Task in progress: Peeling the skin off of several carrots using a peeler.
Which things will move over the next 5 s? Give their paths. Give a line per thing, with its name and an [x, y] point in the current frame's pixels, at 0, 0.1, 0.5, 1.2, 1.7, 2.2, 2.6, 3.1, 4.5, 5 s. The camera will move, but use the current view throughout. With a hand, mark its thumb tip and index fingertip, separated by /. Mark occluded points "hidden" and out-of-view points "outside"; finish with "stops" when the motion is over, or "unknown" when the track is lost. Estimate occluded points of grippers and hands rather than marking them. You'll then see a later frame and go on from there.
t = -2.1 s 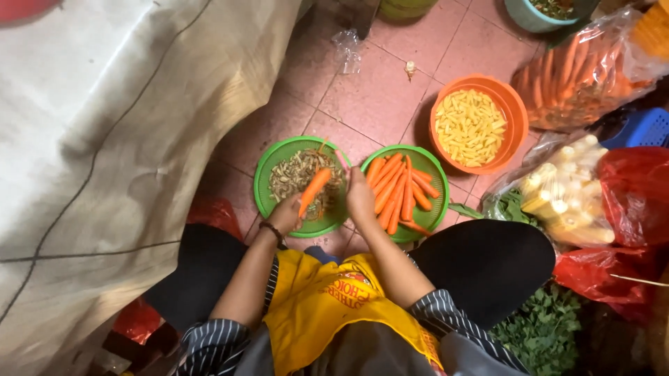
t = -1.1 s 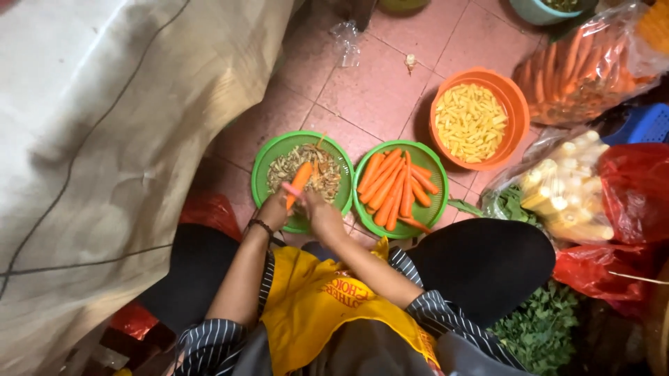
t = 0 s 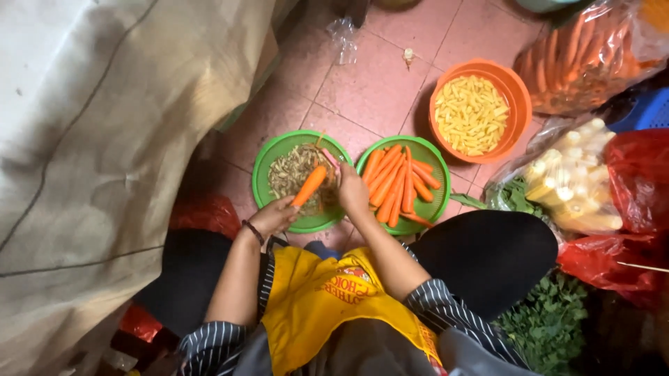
pink peeler: [331, 160] [316, 171] [324, 166] [313, 171] [332, 164] [328, 169] [326, 164] [325, 164] [331, 166] [322, 169]
right hand: [335, 170]/[337, 170] [323, 183]/[325, 183] [328, 177]/[332, 177] [320, 184]/[323, 183] [336, 179]/[338, 179] [331, 180]/[336, 178] [331, 176]/[337, 173] [327, 178]/[326, 173] [331, 177]/[337, 176] [327, 181]/[328, 175]

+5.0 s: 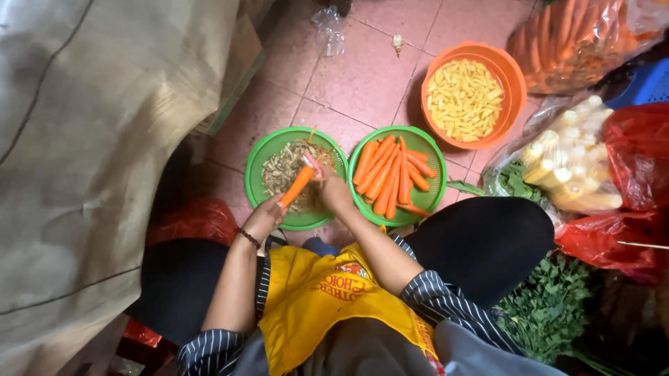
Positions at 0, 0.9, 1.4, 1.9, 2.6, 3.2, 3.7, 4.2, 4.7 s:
pink peeler: [314, 165] [322, 161] [314, 158] [317, 159] [305, 175] [322, 163] [321, 163] [307, 169] [296, 185]
right hand: [319, 177]/[320, 171] [322, 173]/[327, 170] [318, 170]/[321, 166] [312, 169]/[309, 172] [321, 189]/[320, 187] [328, 179]/[328, 173] [330, 180]/[329, 175] [324, 185]/[321, 177] [313, 198]/[312, 192]

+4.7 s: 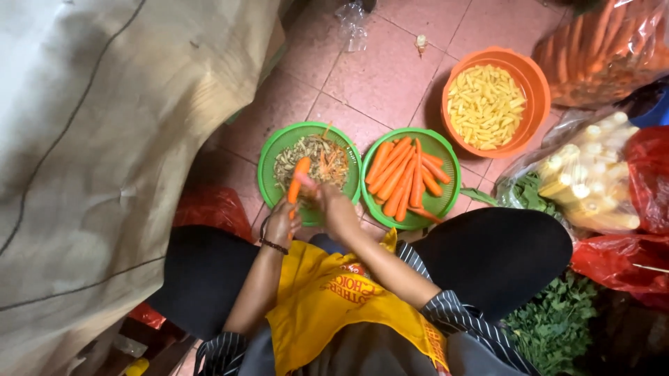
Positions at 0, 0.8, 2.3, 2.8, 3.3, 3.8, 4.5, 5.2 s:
long tapered carrot: [296, 187] [299, 184] [304, 189] [302, 190] [301, 186] [303, 187] [306, 204] [291, 201]
pink peeler: [307, 183] [296, 191] [331, 165] [328, 163] [323, 165] [322, 166] [324, 171] [299, 193]
left hand: [294, 203]/[295, 195] [292, 201]/[299, 195] [291, 206]/[307, 202] [286, 205]/[292, 203] [288, 204]/[290, 194] [291, 205]/[288, 194] [308, 214]/[307, 202] [287, 194]/[300, 195]
right hand: [324, 196]/[323, 191] [316, 201]/[315, 194] [338, 175]/[339, 170] [337, 176]/[336, 170] [331, 179]/[331, 175] [328, 179]/[330, 174] [319, 178]/[318, 176] [315, 200]/[314, 192]

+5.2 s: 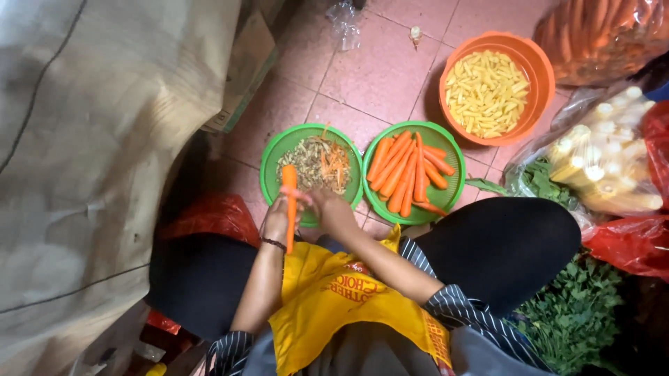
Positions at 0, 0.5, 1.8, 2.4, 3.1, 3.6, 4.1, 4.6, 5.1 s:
long tapered carrot: [291, 203] [295, 203] [288, 200] [297, 179] [287, 155] [300, 144] [275, 143] [281, 142] [295, 144]
pink peeler: [296, 194] [323, 171] [330, 185] [339, 155] [331, 152] [325, 151] [324, 151] [316, 157] [322, 151]
green colander of peelings: [311, 174] [311, 174] [311, 174] [311, 159] [308, 156] [303, 151] stops
left hand: [286, 195]/[299, 195] [293, 197]/[307, 195] [277, 187]/[299, 187] [289, 164]/[306, 164] [307, 154]/[295, 150] [325, 154]/[306, 147] [299, 145]/[284, 144] [305, 147]/[287, 146] [319, 153]/[300, 145]
right hand: [312, 200]/[310, 192] [331, 184]/[334, 177] [329, 197]/[336, 201] [339, 165]/[342, 167] [333, 163]/[326, 166] [329, 166]/[322, 158] [329, 170]/[325, 156] [325, 176]/[322, 158] [327, 169]/[321, 157]

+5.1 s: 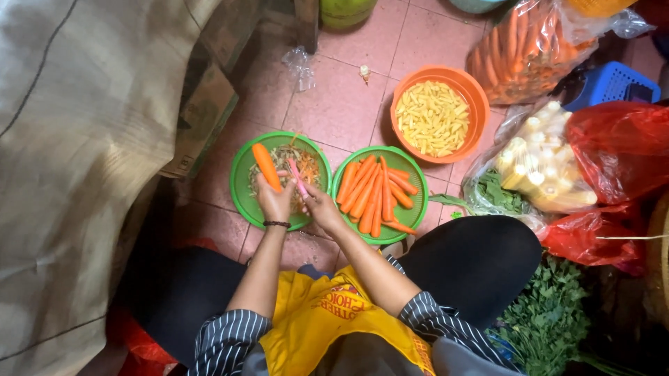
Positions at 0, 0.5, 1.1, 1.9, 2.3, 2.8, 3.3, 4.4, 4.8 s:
long tapered carrot: [270, 173] [276, 174] [277, 188] [291, 188] [383, 192] [385, 183] stops
pink peeler: [297, 178] [297, 178] [307, 185] [315, 190] [381, 169] [326, 187] [332, 174] [325, 173] [323, 173]
left hand: [294, 180]/[275, 174] [296, 183]/[279, 177] [269, 178]/[280, 179] [248, 171]/[246, 167] [276, 175]/[267, 179] [278, 185]/[261, 166] [266, 188]/[266, 180] [281, 190]/[282, 183] [306, 200]/[299, 188]
right hand: [303, 194]/[297, 183] [302, 194]/[297, 181] [300, 197]/[302, 188] [311, 208]/[309, 195] [387, 183]/[391, 179] [334, 200]/[332, 190] [332, 189]/[336, 176] [314, 186]/[324, 180] [310, 186]/[319, 178]

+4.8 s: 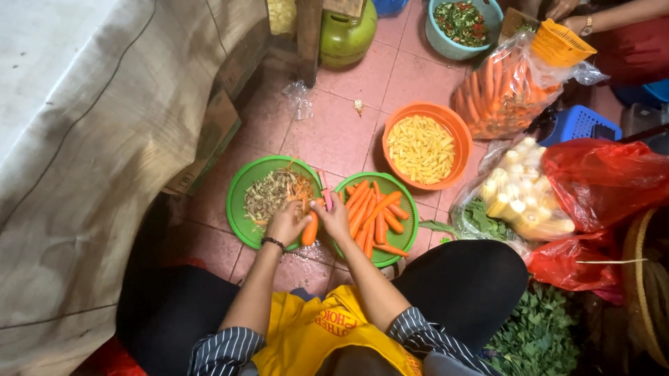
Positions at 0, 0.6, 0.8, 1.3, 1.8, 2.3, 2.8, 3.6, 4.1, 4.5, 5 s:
pink peeler: [325, 191] [297, 198] [273, 205] [273, 206] [296, 187] [263, 212] [299, 191] [295, 187] [265, 214] [307, 183] [267, 210]
short thick carrot: [309, 228] [271, 195] [263, 198] [265, 199] [284, 210] [251, 195] [284, 214] [279, 210] [248, 196] [285, 204] [257, 198]
left hand: [307, 216]/[301, 205] [264, 186]/[272, 186] [254, 190]/[259, 184] [257, 194]/[264, 190] [276, 201]/[285, 198] [240, 194]/[252, 189] [274, 205]/[286, 200] [270, 201]/[280, 192] [238, 195]/[249, 190] [277, 198]/[286, 190] [245, 197]/[250, 191]
right hand: [312, 202]/[320, 196] [300, 207]/[300, 200] [286, 218]/[285, 210] [284, 217]/[283, 209] [304, 198]/[304, 192] [275, 221]/[275, 214] [304, 198]/[304, 192] [303, 197]/[302, 189] [277, 220]/[274, 213] [310, 194]/[310, 187] [283, 216]/[278, 209]

